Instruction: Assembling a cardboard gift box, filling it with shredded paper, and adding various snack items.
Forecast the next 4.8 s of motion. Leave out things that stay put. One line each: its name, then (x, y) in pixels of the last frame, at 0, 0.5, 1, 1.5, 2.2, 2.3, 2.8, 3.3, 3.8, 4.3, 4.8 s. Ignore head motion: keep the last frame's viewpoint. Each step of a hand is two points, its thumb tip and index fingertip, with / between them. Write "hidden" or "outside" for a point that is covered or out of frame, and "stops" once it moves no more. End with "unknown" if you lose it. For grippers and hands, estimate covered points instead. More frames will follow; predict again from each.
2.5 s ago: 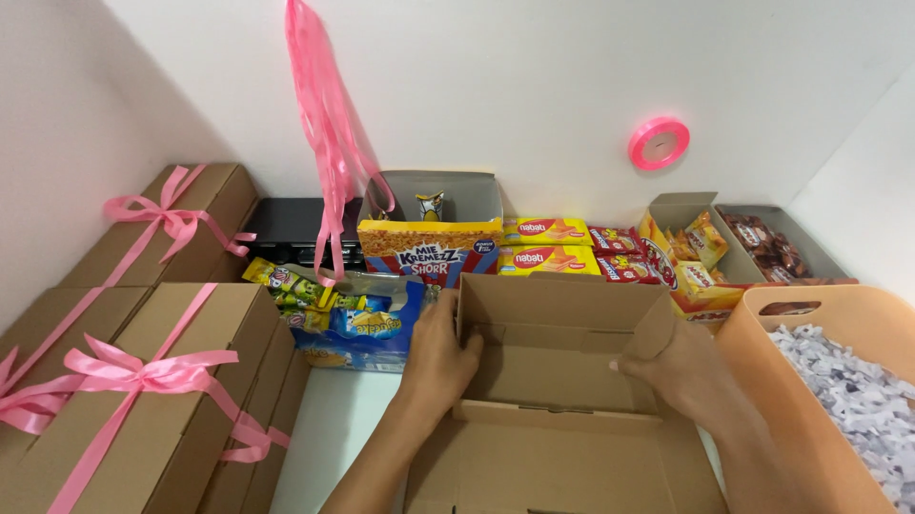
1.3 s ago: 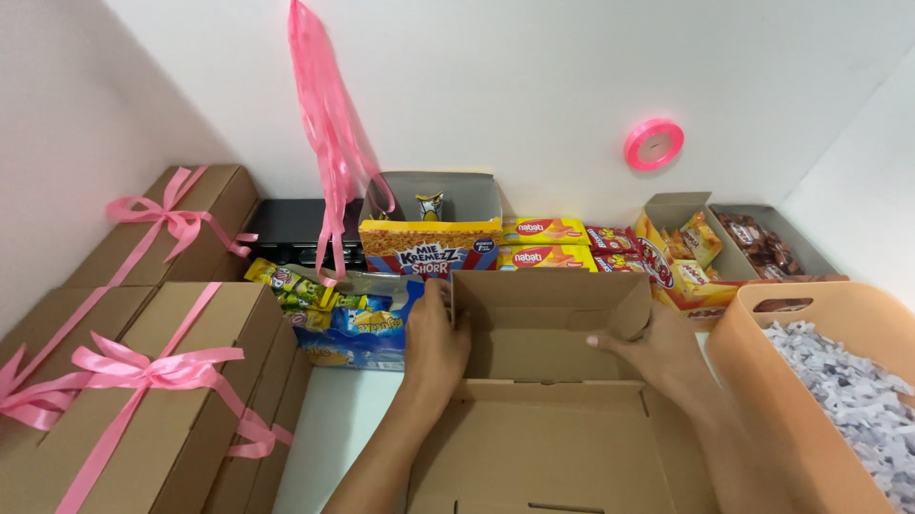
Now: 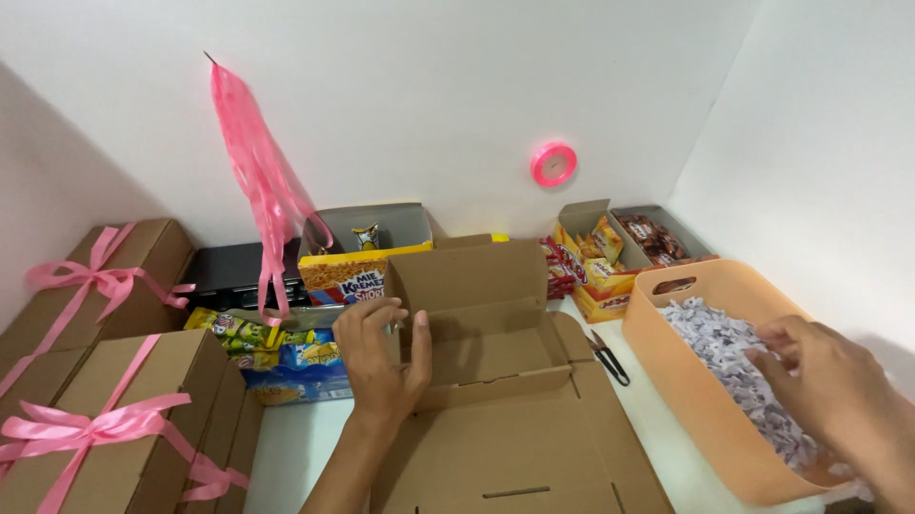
large handful of shredded paper: hidden hidden hidden hidden (697, 288) (695, 289) (712, 270) (741, 278) (765, 271) (763, 271) (735, 253)
left hand: (421, 314)/(402, 315) (659, 376)/(678, 364) (701, 349)/(682, 362) (684, 332)/(677, 335) (671, 297)/(677, 289) (673, 296)/(675, 293) (709, 300)/(702, 271) (772, 323)/(737, 283) (756, 331)/(745, 274) (746, 317)/(752, 305) (720, 294)/(716, 281)
right hand: (751, 350)/(761, 343) (698, 377)/(703, 362) (687, 319)/(700, 294) (671, 332)/(677, 320) (691, 321)/(684, 264) (685, 329)/(683, 276) (694, 292)/(696, 281) (723, 257)/(721, 242) (759, 249)/(771, 257) (758, 249)/(758, 249) (707, 254)/(714, 232)

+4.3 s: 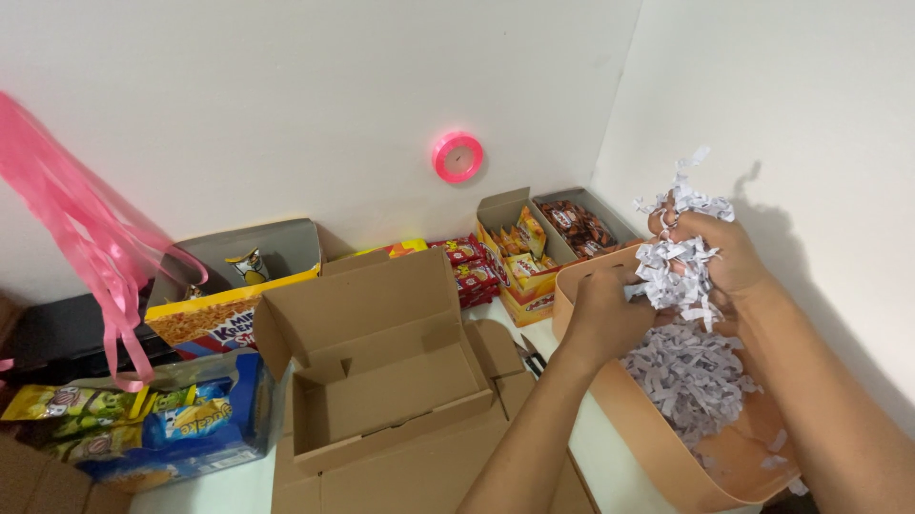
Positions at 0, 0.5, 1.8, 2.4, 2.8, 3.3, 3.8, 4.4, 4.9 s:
large handful of shredded paper: (678, 260) (649, 241) (371, 375) (386, 383) (387, 386) (400, 390) (392, 389) (404, 389) (414, 382)
left hand: (665, 311)/(669, 298) (636, 290)/(632, 274) (351, 379)/(345, 341) (347, 365)/(353, 366) (360, 384)/(355, 376) (383, 411)/(366, 387) (355, 379)/(344, 371) (369, 392)/(367, 386) (397, 395)/(391, 367)
right hand: (670, 236)/(671, 236) (623, 244)/(627, 219) (363, 371)/(364, 343) (384, 401)/(375, 344) (371, 411)/(372, 344) (401, 402)/(408, 392) (398, 408)/(407, 379) (410, 399)/(411, 378) (415, 394)/(410, 363)

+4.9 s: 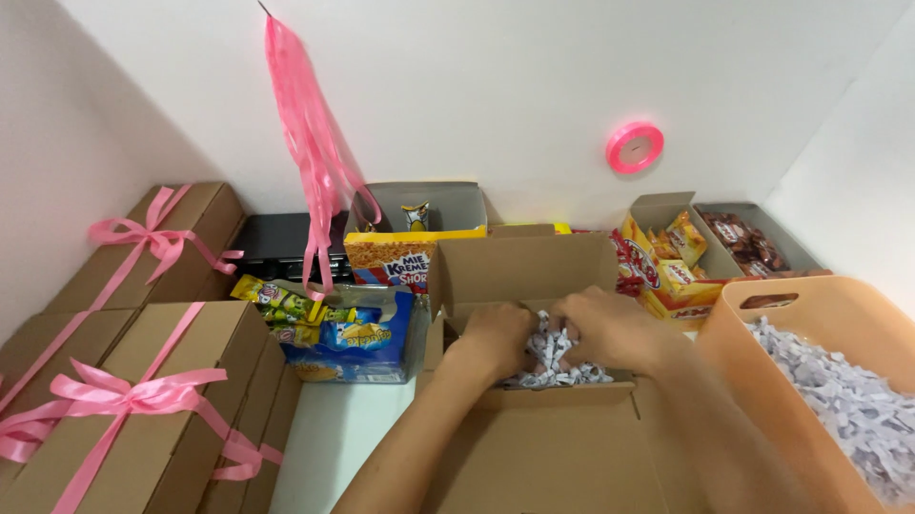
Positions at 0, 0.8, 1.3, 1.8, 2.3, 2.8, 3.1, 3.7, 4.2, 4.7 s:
large handful of shredded paper: (549, 357) (542, 357) (542, 357) (542, 357) (542, 357) (542, 357) (542, 357) (530, 368) (517, 371) (539, 357)
handful of shredded paper: hidden hidden hidden (800, 300) (865, 290) (697, 219) (549, 271) (489, 334) hidden hidden
left hand: (533, 364)/(530, 338) (541, 335)/(530, 322) (534, 324)/(505, 324) (534, 325)/(513, 322) (536, 322)/(505, 322) (587, 335)/(583, 265) (549, 275)/(546, 268) (475, 336)/(478, 317) (484, 362)/(481, 353) (475, 330)/(480, 326)
right hand: (565, 365)/(560, 336) (764, 344)/(762, 328) (766, 340)/(781, 336) (784, 291)/(828, 313) (873, 249)/(893, 265) (709, 157)/(714, 181) (547, 240)/(550, 251) (496, 349)/(507, 344) (505, 364)/(494, 374) (570, 344)/(572, 337)

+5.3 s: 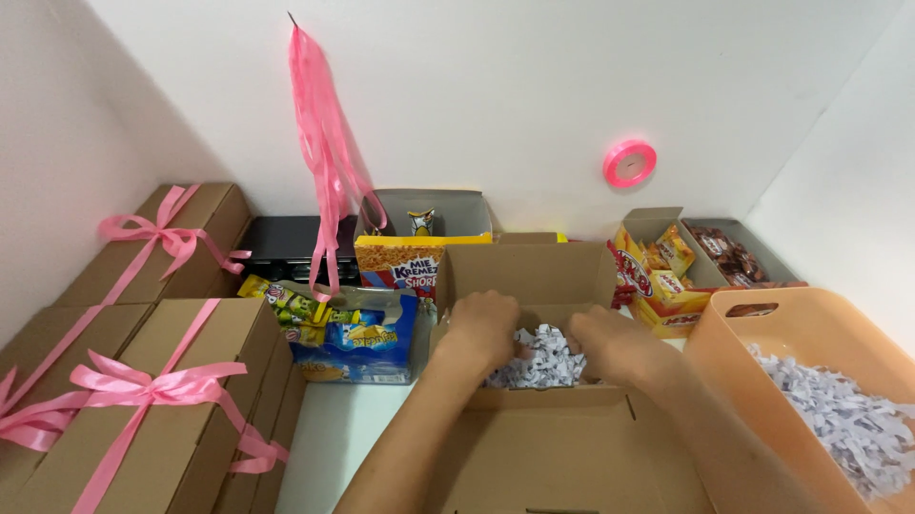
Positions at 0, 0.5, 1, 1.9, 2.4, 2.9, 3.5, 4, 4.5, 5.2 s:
left hand: (516, 347)/(504, 329) (518, 359)/(504, 339) (479, 333)/(482, 334) (492, 348)/(490, 349) (499, 358)/(496, 359) (488, 352)/(487, 358) (516, 364)/(489, 345) (501, 350)/(484, 340) (512, 341)/(504, 333) (502, 339)/(501, 339)
right hand: (583, 382)/(581, 357) (596, 352)/(587, 349) (559, 353)/(564, 339) (548, 366)/(553, 358) (536, 383)/(540, 354) (562, 383)/(559, 363) (551, 377)/(559, 374) (551, 364)/(554, 344) (536, 363)/(539, 342) (563, 327)/(557, 333)

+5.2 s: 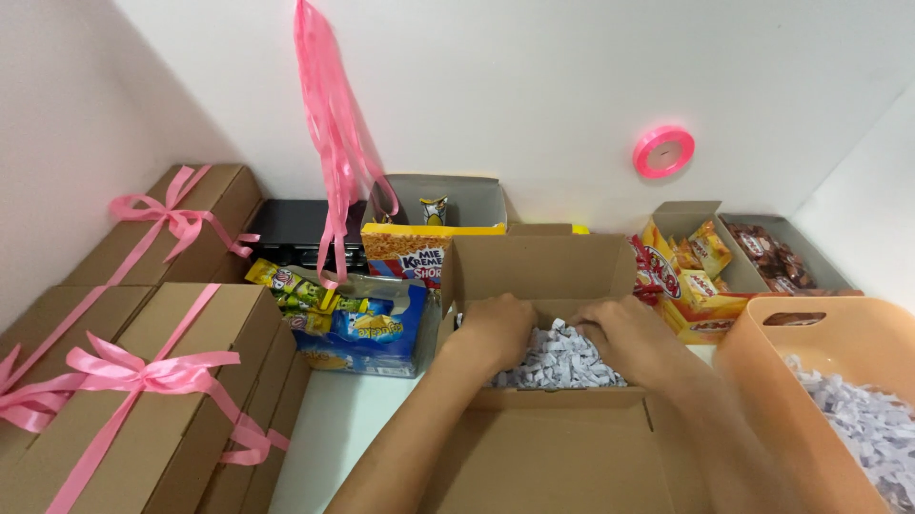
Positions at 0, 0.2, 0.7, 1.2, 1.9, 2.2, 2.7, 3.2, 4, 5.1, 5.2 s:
large handful of shredded paper: (556, 358) (540, 363) (552, 361) (552, 361) (552, 361) (552, 361) (552, 361) (548, 366) (550, 364) (542, 362) (537, 363)
small tuft of shredded paper: hidden hidden hidden hidden hidden (862, 334) (638, 292) (545, 327) hidden hidden hidden
left hand: (514, 334)/(513, 334) (522, 315)/(512, 310) (531, 302)/(529, 303) (546, 310)/(541, 319) (545, 312)/(540, 320) (546, 310)/(533, 320) (581, 254)/(609, 268) (555, 332)/(552, 335) (538, 349)/(542, 345) (486, 355)/(487, 352) (482, 357)/(482, 351)
right hand: (580, 326)/(573, 331) (572, 344)/(565, 348) (675, 306)/(670, 305) (793, 372)/(772, 356) (769, 316)/(797, 356) (852, 246)/(895, 307) (635, 215)/(616, 238) (537, 285)/(557, 314) (597, 339)/(583, 342) (584, 344)/(578, 342) (574, 360)/(565, 361)

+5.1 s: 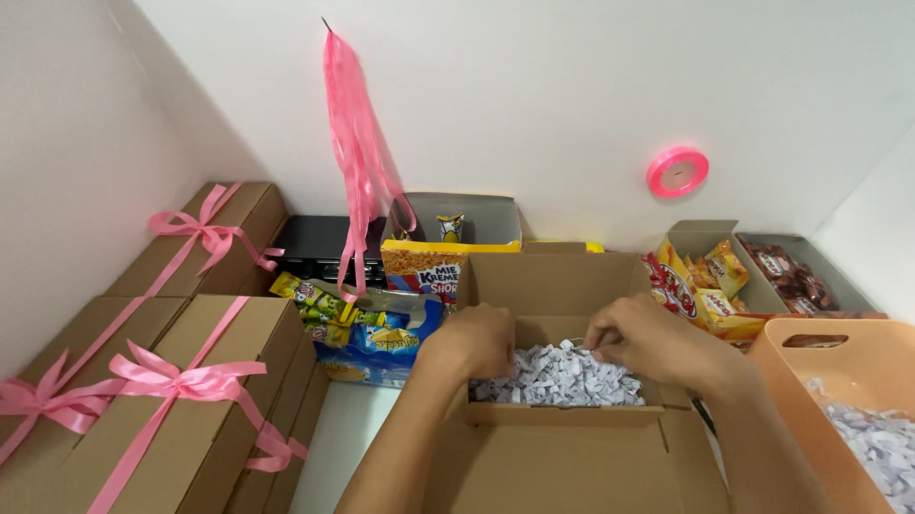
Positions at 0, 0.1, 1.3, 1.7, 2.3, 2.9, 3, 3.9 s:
left hand: (502, 369)/(502, 365) (497, 371)/(498, 365) (501, 305)/(501, 310) (473, 274)/(469, 247) (472, 279)/(473, 251) (485, 313)/(491, 282) (493, 323)/(474, 297) (484, 343)/(476, 315)
right hand: (600, 360)/(594, 358) (589, 376)/(581, 376) (563, 378)/(561, 378) (580, 326)/(582, 323) (631, 286)/(626, 254) (627, 321)/(636, 284) (628, 314)/(634, 281) (617, 298)/(659, 317)

